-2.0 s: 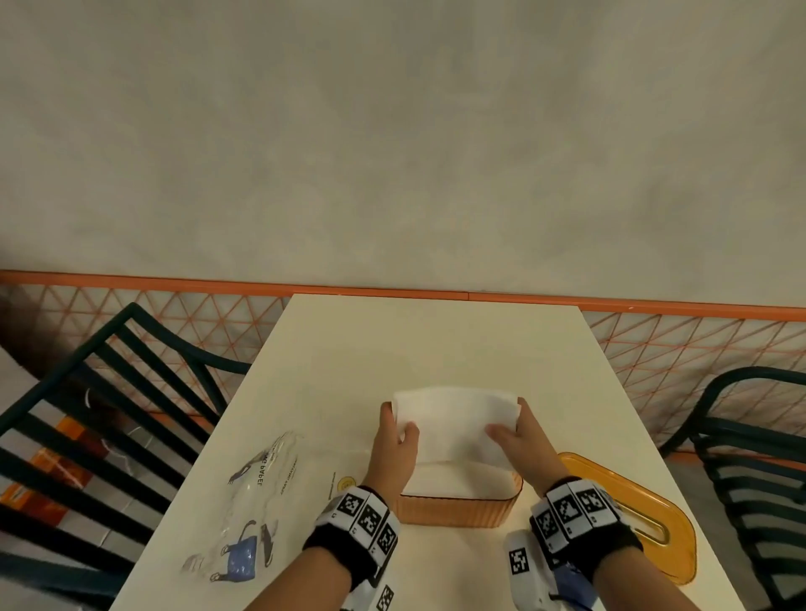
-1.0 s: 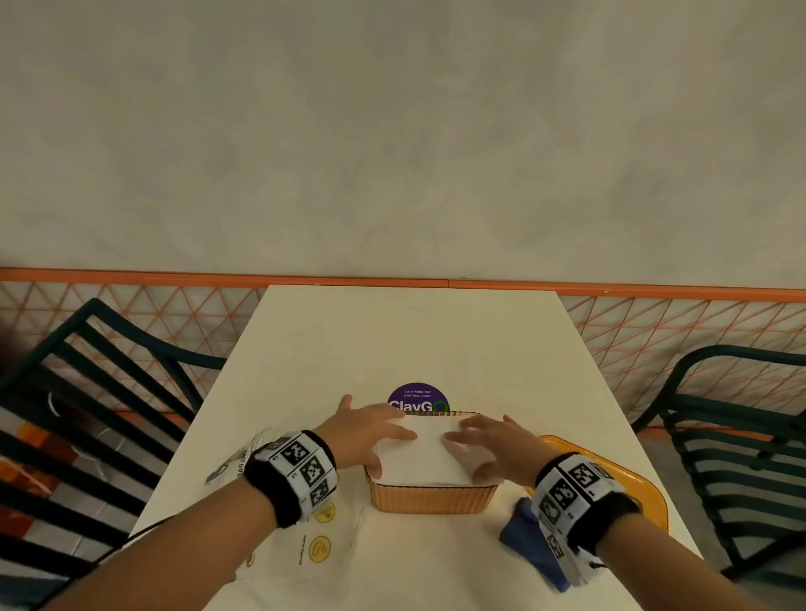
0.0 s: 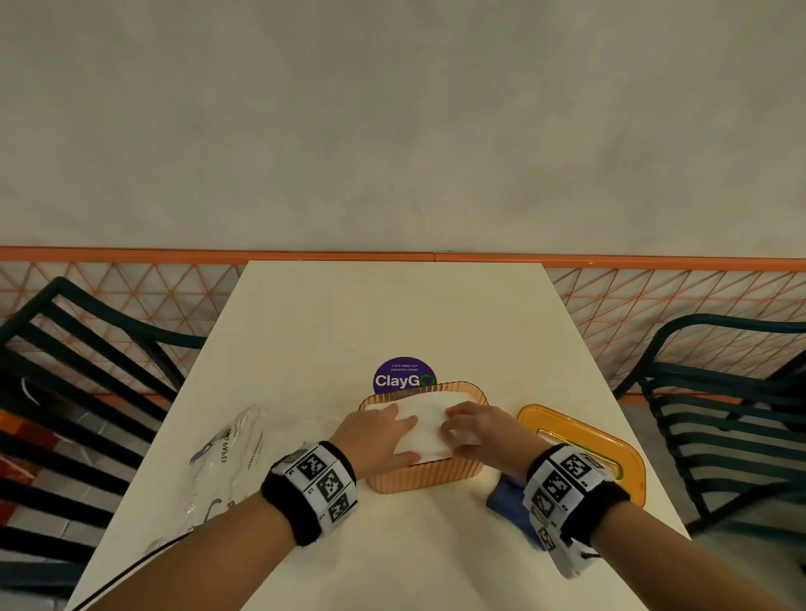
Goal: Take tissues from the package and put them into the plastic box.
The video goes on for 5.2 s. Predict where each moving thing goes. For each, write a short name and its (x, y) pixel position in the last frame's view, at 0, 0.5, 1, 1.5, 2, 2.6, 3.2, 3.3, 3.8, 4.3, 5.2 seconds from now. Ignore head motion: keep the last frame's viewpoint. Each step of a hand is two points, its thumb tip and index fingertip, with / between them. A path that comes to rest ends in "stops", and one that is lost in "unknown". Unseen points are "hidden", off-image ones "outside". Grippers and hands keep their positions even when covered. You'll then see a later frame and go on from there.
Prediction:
left hand: (420, 451)/(418, 411) (424, 441)/(427, 429) (425, 445)/(423, 437) (409, 444)/(407, 379) (411, 439)/(407, 392) (402, 436)/(399, 410) (405, 426)/(404, 421) (400, 427)/(400, 424) (394, 426)/(389, 431) (391, 427)/(388, 433) (399, 413)/(389, 402)
right hand: (453, 449)/(435, 423) (450, 447)/(442, 438) (451, 447)/(443, 443) (449, 448)/(433, 378) (446, 444)/(433, 386) (444, 440)/(442, 386) (458, 424)/(448, 413) (459, 425)/(451, 418) (482, 409)/(466, 406) (494, 403)/(480, 406) (462, 407)/(472, 400)

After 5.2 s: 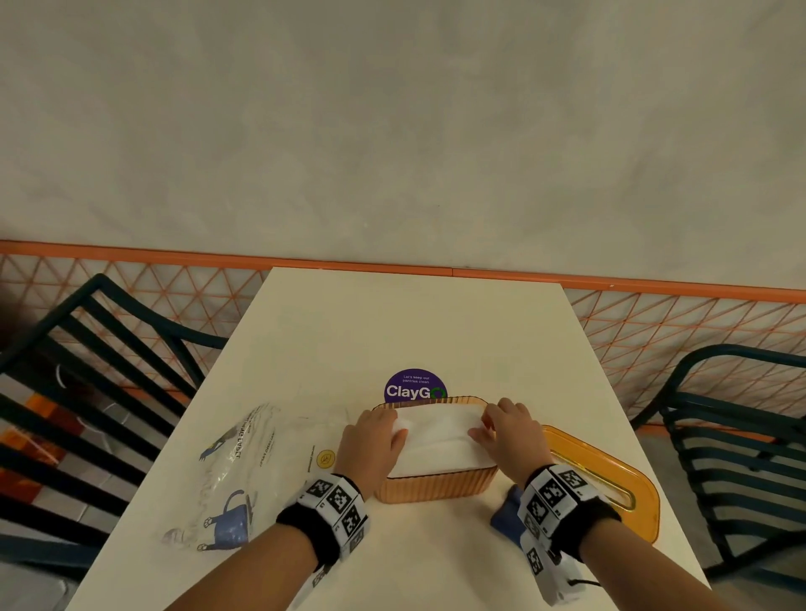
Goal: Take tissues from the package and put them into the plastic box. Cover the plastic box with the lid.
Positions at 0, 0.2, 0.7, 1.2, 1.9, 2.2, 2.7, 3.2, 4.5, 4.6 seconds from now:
stack of white tissues: (437, 438) (439, 437) (431, 432) (434, 430) (433, 435) (437, 432) (434, 426) (425, 422) hidden hidden
ribbed orange plastic box: (436, 464) (434, 463) (433, 460) (438, 462) (449, 465) (456, 462) (457, 456) (449, 456) (431, 436) (431, 436)
orange slotted lid: (597, 480) (597, 480) (597, 480) (597, 480) (597, 480) (591, 479) (572, 463) (441, 419) (423, 422) (422, 421)
left hand: (407, 423)/(398, 412) (395, 481)/(413, 428) (429, 495)/(440, 448) (446, 490)/(437, 432) (468, 452)/(462, 439) (470, 460)/(461, 434) (461, 470)/(454, 457) (437, 476)/(431, 486) (434, 410)/(438, 402) (434, 409)/(436, 402)
right hand: (470, 421)/(481, 415) (470, 427)/(481, 416) (472, 441)/(472, 414) (479, 447)/(467, 415) (488, 441)/(481, 434) (538, 448)/(547, 418) (565, 501)/(569, 420) (448, 472)/(426, 372) (447, 412)/(445, 406) (449, 411)/(444, 404)

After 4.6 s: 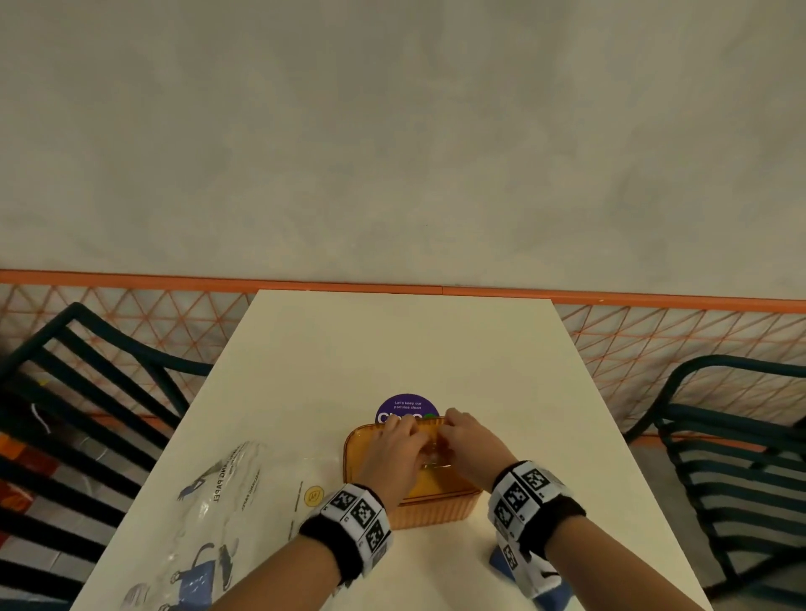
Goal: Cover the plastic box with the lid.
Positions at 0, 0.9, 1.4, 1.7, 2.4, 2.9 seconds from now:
stack of white tissues: hidden (421, 454) (421, 452) (421, 448) (431, 438) (432, 436)
left hand: (427, 442)/(429, 433) (400, 442)/(390, 442) (388, 458)/(384, 444) (375, 436)/(373, 435) (372, 424)/(374, 426) (368, 428)/(375, 429)
right hand: (442, 442)/(437, 434) (449, 437)/(450, 434) (461, 443)/(455, 432) (467, 431)/(464, 431) (482, 428)/(478, 419) (485, 432)/(481, 420)

